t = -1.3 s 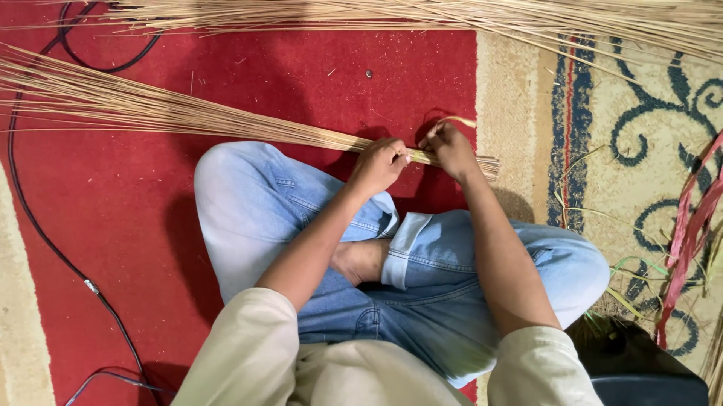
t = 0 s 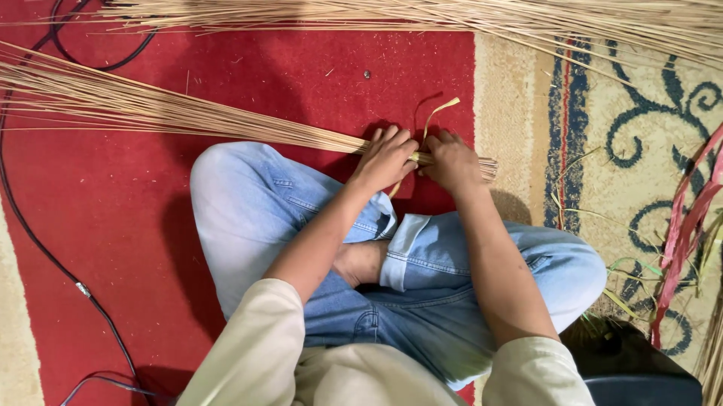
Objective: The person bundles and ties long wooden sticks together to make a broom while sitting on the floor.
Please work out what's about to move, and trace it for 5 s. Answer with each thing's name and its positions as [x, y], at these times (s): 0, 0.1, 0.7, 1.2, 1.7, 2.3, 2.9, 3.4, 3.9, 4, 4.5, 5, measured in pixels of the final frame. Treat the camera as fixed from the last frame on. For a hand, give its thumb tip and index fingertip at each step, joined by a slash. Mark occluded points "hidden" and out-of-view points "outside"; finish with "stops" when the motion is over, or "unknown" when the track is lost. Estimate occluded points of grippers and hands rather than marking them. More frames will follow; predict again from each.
bundle of long thin sticks: [246, 125] [247, 126] [242, 127] [244, 127] [243, 129] [247, 128] [245, 125] [239, 132] [214, 131] [217, 133] [225, 157] [229, 157]
yellow tying strip: [416, 156] [417, 156] [393, 153] [393, 153] [389, 153] [396, 127] [385, 156] [391, 164] [386, 150] [377, 154] [383, 174] [369, 176]
left hand: [415, 164]/[412, 153] [415, 163]/[410, 154] [392, 161]/[388, 153] [392, 160]/[389, 151] [388, 159]/[385, 150] [425, 169]/[431, 149] [407, 152]/[414, 118] [352, 147]/[351, 144] [336, 142]/[331, 145] [321, 146]/[314, 150] [334, 167]/[328, 171] [347, 172]/[340, 170]
right hand: [426, 170]/[426, 144] [428, 166]/[428, 146] [430, 165]/[430, 151] [410, 170]/[405, 148] [420, 163]/[413, 149] [559, 138]/[549, 130] [451, 174]/[467, 135] [442, 183]/[450, 164] [446, 188]/[477, 153] [542, 159]/[516, 128] [607, 152]/[535, 122] [618, 156]/[558, 129]

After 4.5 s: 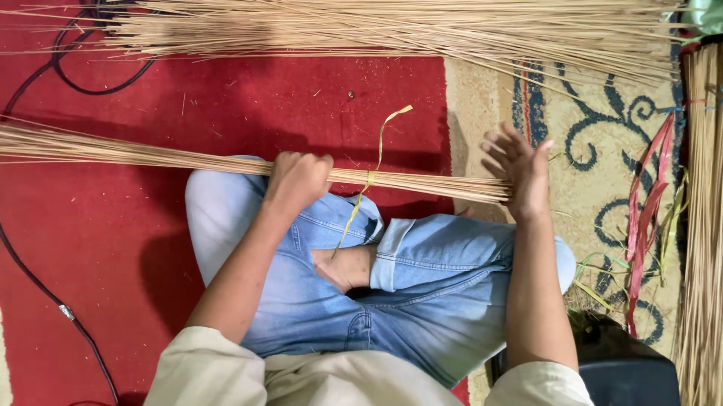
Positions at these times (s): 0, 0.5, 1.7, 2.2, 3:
bundle of long thin sticks: [224, 164] [228, 163] [224, 152] [234, 145] [238, 147]
yellow tying strip: [371, 177] [358, 179] [365, 161] stops
left hand: [326, 172]/[320, 175] [338, 175]/[331, 175] [353, 169]/[348, 161] [361, 170]/[359, 152] [359, 167]/[350, 171]
right hand: [560, 142]/[501, 124] [571, 148]/[521, 131] [408, 186]/[429, 151] [431, 172]/[434, 169] [374, 159]/[383, 147]

